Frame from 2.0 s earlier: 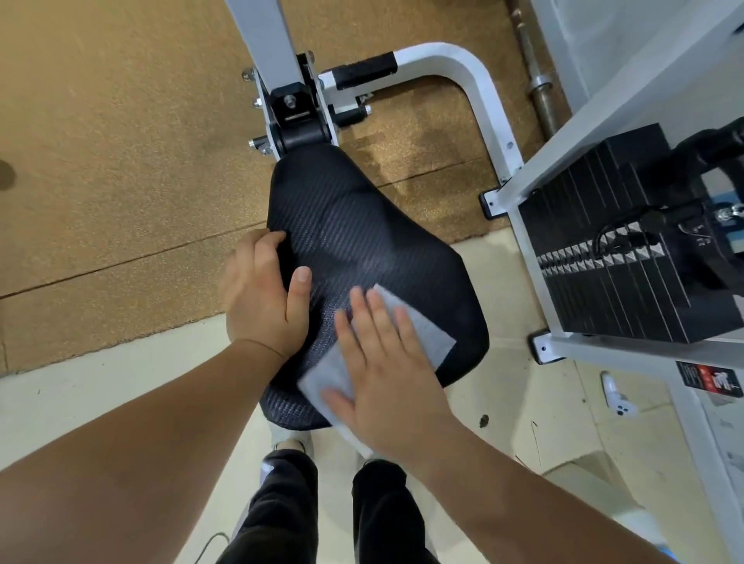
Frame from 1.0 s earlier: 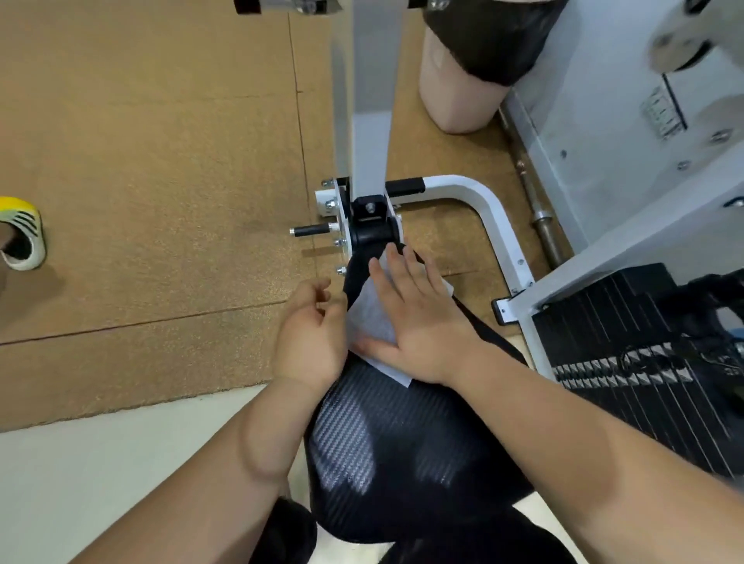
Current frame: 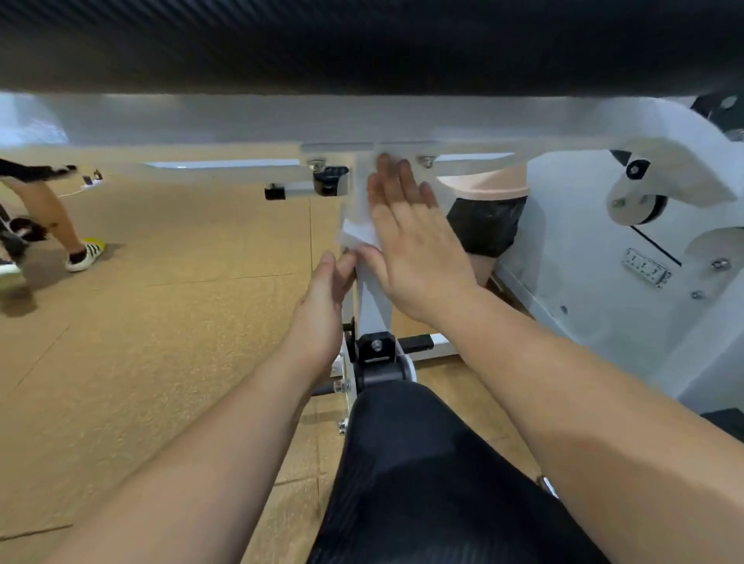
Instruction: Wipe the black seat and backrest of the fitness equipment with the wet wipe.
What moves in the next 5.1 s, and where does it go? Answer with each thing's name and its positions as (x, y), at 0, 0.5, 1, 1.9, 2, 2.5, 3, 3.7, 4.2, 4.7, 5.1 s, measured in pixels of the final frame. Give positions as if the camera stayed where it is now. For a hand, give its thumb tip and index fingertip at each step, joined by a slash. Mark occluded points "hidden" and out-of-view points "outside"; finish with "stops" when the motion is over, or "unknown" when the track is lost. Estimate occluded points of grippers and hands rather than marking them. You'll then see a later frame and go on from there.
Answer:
white wet wipe: (379, 227) (366, 224) (378, 260) (379, 231) (372, 257) (365, 231) (382, 327) (389, 129) outside outside outside
left hand: (330, 255)/(372, 245) (313, 257)/(367, 251) (321, 321)/(356, 324) (333, 341)/(359, 335) (334, 343)/(360, 334) (334, 346)/(359, 335) (318, 329)/(340, 321) (353, 125)/(337, 138) outside outside outside
right hand: (361, 239)/(381, 169) (354, 258)/(348, 171) (379, 293)/(358, 228) (408, 238)/(364, 181) (397, 266)/(362, 218) (397, 225)/(353, 179) (408, 333)/(370, 307) (466, 219)/(410, 62) outside outside outside

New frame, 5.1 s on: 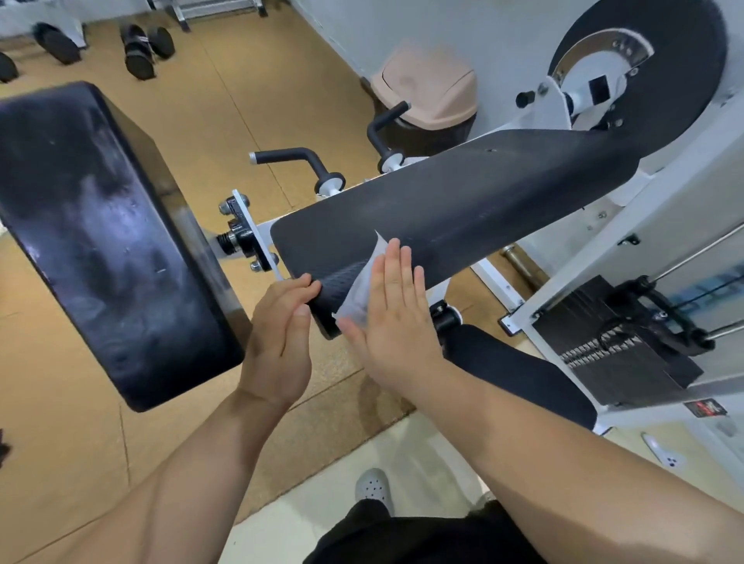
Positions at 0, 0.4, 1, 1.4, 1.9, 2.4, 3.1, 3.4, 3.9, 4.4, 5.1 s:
white wet wipe: (367, 288) (417, 241) (423, 241) (419, 255) (349, 284) (392, 240) (493, 213) (594, 166) (601, 172) (613, 158) (595, 172)
left hand: (298, 305)/(317, 285) (298, 309)/(311, 289) (299, 312)/(310, 279) (300, 307)/(298, 267) (312, 304)/(307, 267) (397, 245)/(383, 217) (493, 175)/(465, 172) (490, 184)/(457, 180) (489, 194)/(451, 192) (489, 193)/(450, 193) (491, 193)/(457, 194)
right hand: (344, 309)/(383, 254) (405, 243)/(435, 208) (407, 247)/(434, 214) (398, 269)/(420, 230) (343, 309)/(339, 260) (383, 298)/(371, 250) (488, 239)/(490, 195) (571, 171)/(600, 148) (585, 167)/(620, 153) (606, 153)/(633, 138) (579, 166)/(613, 165)

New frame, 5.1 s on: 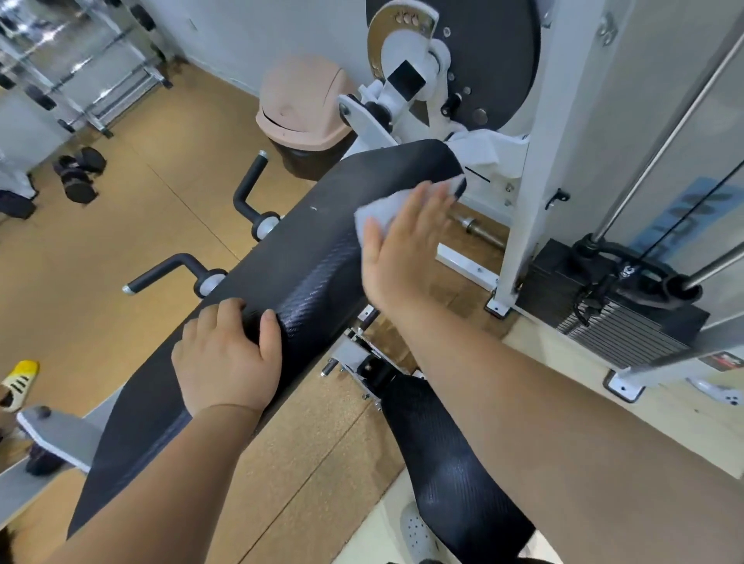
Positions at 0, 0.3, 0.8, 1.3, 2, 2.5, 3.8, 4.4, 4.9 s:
white wet wipe: (403, 209) (420, 182) (321, 277) (360, 257) (399, 209) (416, 229) (645, 193) (498, 157) (455, 156)
left hand: (265, 313)/(246, 314) (260, 312)/(247, 309) (255, 315)/(250, 307) (269, 314)/(242, 305) (388, 229)/(358, 222) (381, 241)/(386, 238) (616, 163)/(616, 187) (455, 135)/(444, 135) (445, 131)/(416, 147)
right hand: (375, 217)/(426, 188) (384, 198)/(416, 152) (312, 298)/(320, 240) (365, 286)/(349, 226) (409, 231)/(386, 184) (422, 203)/(418, 197) (652, 175)/(674, 180) (511, 135)/(524, 146) (439, 148)/(438, 150)

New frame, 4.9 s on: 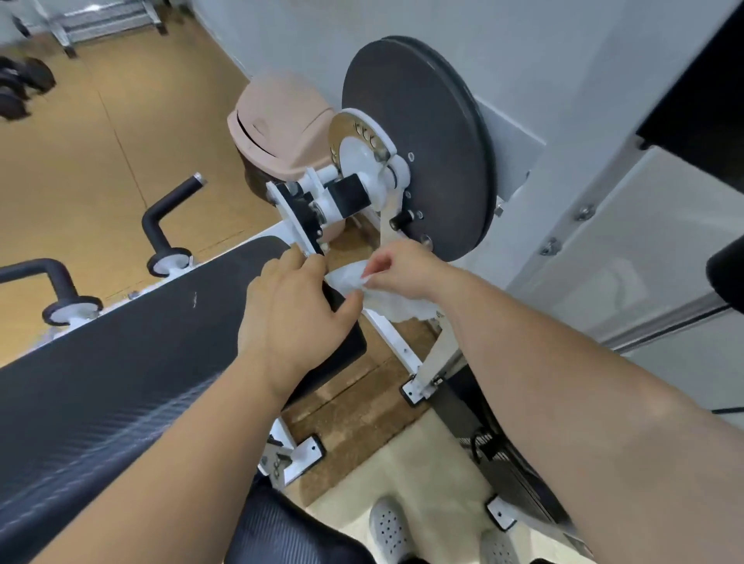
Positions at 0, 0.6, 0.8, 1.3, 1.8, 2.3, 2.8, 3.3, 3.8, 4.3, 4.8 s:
white wet wipe: (378, 291) (350, 283) (351, 280) (350, 275) (361, 275) (377, 272) (379, 269) (381, 263) (361, 268) (358, 274) (407, 338)
left hand: (356, 289)/(323, 287) (355, 289)/(322, 294) (359, 286)/(322, 294) (355, 289)/(325, 291) (356, 290)/(323, 288) (356, 290)/(324, 287) (356, 290)/(323, 292) (355, 289)/(323, 290) (353, 288)/(322, 292) (356, 287)/(322, 288) (378, 351)/(364, 334)
right hand: (363, 277)/(363, 277) (356, 260)/(358, 258) (359, 288)/(357, 270) (347, 298)/(339, 265) (362, 280)/(368, 262) (381, 271)/(386, 261) (381, 273)/(391, 261) (370, 279)/(379, 266) (344, 284)/(347, 276) (378, 295)/(359, 268) (428, 386)/(407, 342)

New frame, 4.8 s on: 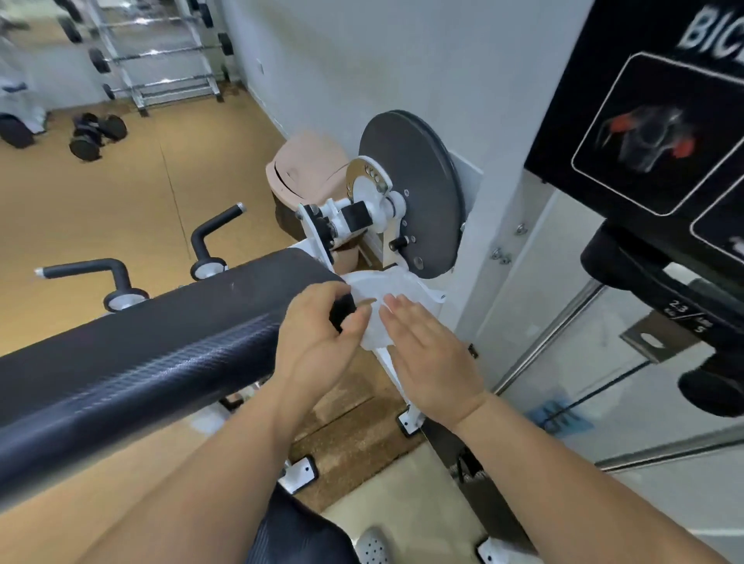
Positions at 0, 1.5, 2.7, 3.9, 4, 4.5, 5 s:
white wet wipe: (386, 305) outside outside outside outside outside outside
right hand: (399, 340)/(386, 309) outside unknown

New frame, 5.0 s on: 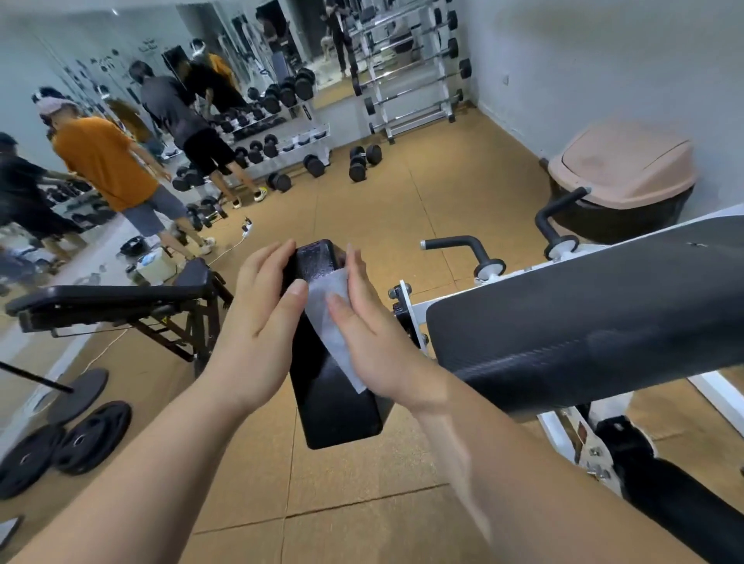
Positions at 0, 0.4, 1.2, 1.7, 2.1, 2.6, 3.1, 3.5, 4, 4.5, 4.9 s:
white wet wipe: (339, 323) (350, 339) (336, 393) (360, 390) (338, 484) (350, 473) (322, 454) (309, 444) (314, 428) (255, 394) (274, 314)
left hand: (300, 277)/(295, 238) (304, 284)/(290, 236) (287, 283)/(284, 240) (292, 316)/(291, 249) (279, 441)/(315, 385) (278, 450)/(329, 416) (254, 451)/(316, 427) (256, 443)/(322, 420) (222, 371)/(262, 348) (229, 249)/(265, 238) (255, 231)/(278, 247)
right hand: (332, 294)/(354, 250) (331, 280)/(353, 244) (337, 376)/(365, 311) (359, 392)/(392, 349) (338, 506)/(395, 466) (352, 488)/(401, 476) (278, 476)/(382, 436) (269, 469)/(374, 431) (303, 419)/(354, 447) (245, 384)/(271, 401) (285, 273)/(279, 295)

